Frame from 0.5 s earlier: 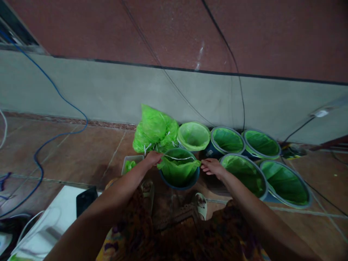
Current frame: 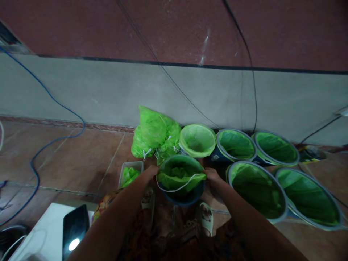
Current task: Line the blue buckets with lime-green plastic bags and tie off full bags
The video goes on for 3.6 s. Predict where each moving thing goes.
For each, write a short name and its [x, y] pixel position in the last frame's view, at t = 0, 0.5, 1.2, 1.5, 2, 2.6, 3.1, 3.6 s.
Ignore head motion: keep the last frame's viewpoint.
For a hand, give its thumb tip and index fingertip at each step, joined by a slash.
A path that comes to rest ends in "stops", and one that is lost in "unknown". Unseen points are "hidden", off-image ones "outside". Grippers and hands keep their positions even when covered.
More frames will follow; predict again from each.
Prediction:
lime-green drawstring bag with contents: [182, 176] [182, 172] [184, 174] [187, 179] [185, 180] [186, 178] [182, 184] [182, 180]

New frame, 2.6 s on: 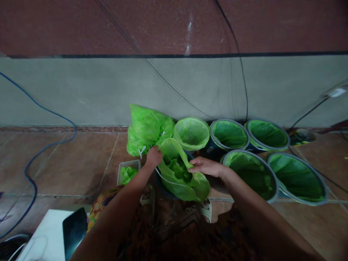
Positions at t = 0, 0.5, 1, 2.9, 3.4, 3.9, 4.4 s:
left hand: [159, 151]/[160, 153] [165, 164]/[164, 163] unknown
right hand: [189, 172]/[192, 174] [189, 178]/[190, 176] [195, 164]/[192, 159] [192, 166]/[193, 170] [196, 161]/[197, 162] [195, 169]/[192, 161] [196, 174]/[190, 167]

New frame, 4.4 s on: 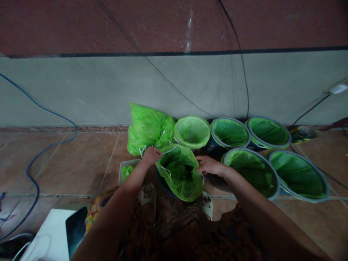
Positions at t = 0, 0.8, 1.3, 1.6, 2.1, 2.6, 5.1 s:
right hand: [197, 172]/[192, 165] [203, 177]/[196, 168] [205, 176]/[200, 172] [205, 174]/[199, 169] [206, 172]/[196, 163] [199, 143]/[195, 129] [187, 158]/[186, 156]

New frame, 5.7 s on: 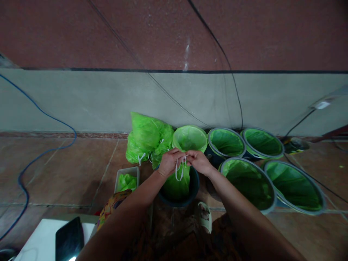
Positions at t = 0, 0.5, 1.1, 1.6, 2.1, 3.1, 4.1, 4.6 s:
left hand: [184, 157]/[186, 159] [174, 158]/[174, 163] [184, 163]/[184, 165] [185, 160]/[184, 165] [181, 161]/[181, 160] [182, 158]/[183, 160] unknown
right hand: [184, 158]/[182, 160] [195, 158]/[194, 162] [182, 157]/[178, 158] [182, 158]/[181, 156] [184, 165]/[182, 150] [183, 159]/[182, 163] unknown

